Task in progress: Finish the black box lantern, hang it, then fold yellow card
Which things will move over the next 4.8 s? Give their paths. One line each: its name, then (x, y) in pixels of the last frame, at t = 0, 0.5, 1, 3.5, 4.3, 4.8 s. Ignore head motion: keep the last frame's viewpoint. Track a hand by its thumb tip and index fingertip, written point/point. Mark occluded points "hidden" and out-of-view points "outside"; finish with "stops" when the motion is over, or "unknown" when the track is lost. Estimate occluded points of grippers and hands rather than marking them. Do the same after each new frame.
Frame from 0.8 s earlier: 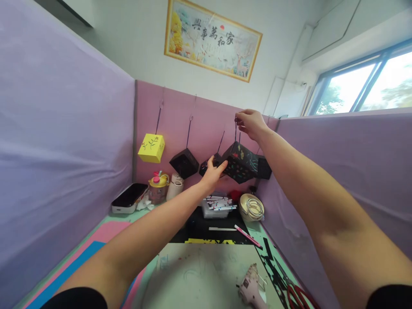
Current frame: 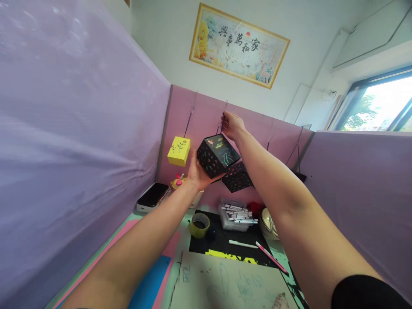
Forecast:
black box lantern with colorful drawings: (218, 155) (206, 142) (206, 140) (199, 155) stops
left hand: (196, 147)/(213, 149) (198, 136)/(199, 140) (203, 140)/(193, 140) unknown
right hand: (223, 111)/(225, 114) (222, 120)/(225, 119) (219, 123)/(222, 122) (285, 297)/(280, 273) outside outside

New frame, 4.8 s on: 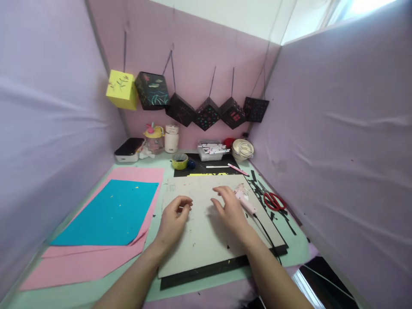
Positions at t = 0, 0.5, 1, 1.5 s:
pink hot glue gun: (244, 199) (246, 195) (270, 199) (307, 241)
left hand: (188, 205)/(192, 204) (194, 207)/(196, 206) (197, 209)/(198, 208) (197, 209)/(196, 205)
right hand: (216, 199)/(212, 191) (249, 198)/(249, 196) (277, 204)/(274, 209) (331, 268)/(316, 258)

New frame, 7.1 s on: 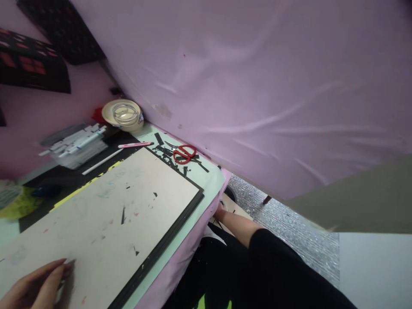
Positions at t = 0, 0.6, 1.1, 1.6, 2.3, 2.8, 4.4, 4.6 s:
large gray cardboard sheet: (106, 227) (106, 227) (106, 227) (106, 227) (91, 256) (65, 276) stops
dark blue yarn ball: (46, 191) (46, 191) (46, 191) (46, 191) (46, 191) (46, 191) (93, 106) (91, 108)

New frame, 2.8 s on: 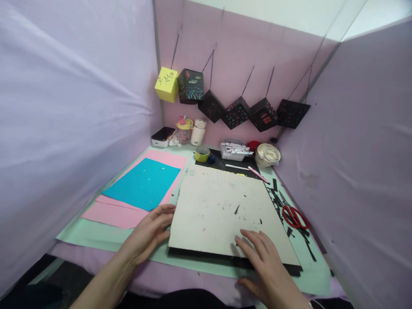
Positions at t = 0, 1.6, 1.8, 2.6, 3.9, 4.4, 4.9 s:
dark blue yarn ball: (212, 159) (264, 140) stops
right hand: (246, 271)/(235, 241) (257, 139)/(262, 134) (250, 152)/(249, 149) (238, 260)/(237, 232) (273, 153)/(271, 155) (269, 152)/(269, 152) (268, 148)/(268, 146)

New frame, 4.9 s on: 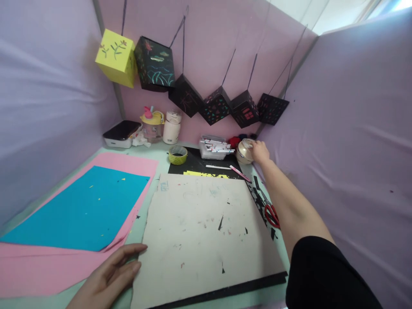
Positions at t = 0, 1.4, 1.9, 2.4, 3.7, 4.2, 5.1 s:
large gray cardboard sheet: (205, 233) (216, 180) (221, 186) (218, 192) (223, 196) (208, 210) (218, 215)
cream lidded bowl with coiled cable: (247, 151) (251, 158) stops
yellow card sheets: hidden (216, 232) (216, 232) (216, 232) hidden (240, 235) (229, 244)
black card sheets: (225, 294) (225, 294) (225, 294) (225, 294) (233, 217) (213, 236) (215, 247)
left hand: (139, 260)/(143, 249) (134, 271)/(146, 248) outside/(129, 272) (135, 298)/(139, 263) (183, 211)/(197, 194) (177, 249)/(187, 225) (182, 306)/(185, 265)
right hand: (250, 147)/(250, 145) (280, 194)/(275, 190) (279, 200)/(278, 198) (279, 212)/(277, 209) (280, 220)/(275, 210) (269, 252)/(262, 243) (255, 270)/(248, 259)

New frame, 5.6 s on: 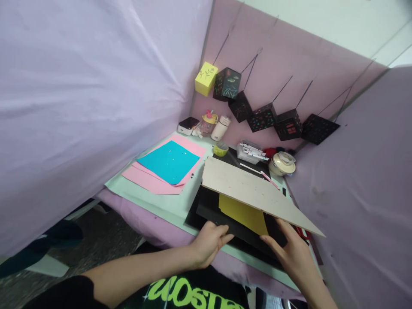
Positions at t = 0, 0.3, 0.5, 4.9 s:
yellow card sheets: (245, 215) (248, 217) (251, 215) (239, 204)
black card sheets: (229, 223) (230, 222) (231, 214) (244, 242)
left hand: (234, 225)/(232, 223) (233, 221)/(229, 231) (244, 214)/(245, 222) unknown
right hand: (264, 233)/(272, 215) (261, 235)/(268, 219) (257, 234)/(258, 217) (202, 222)/(202, 207)

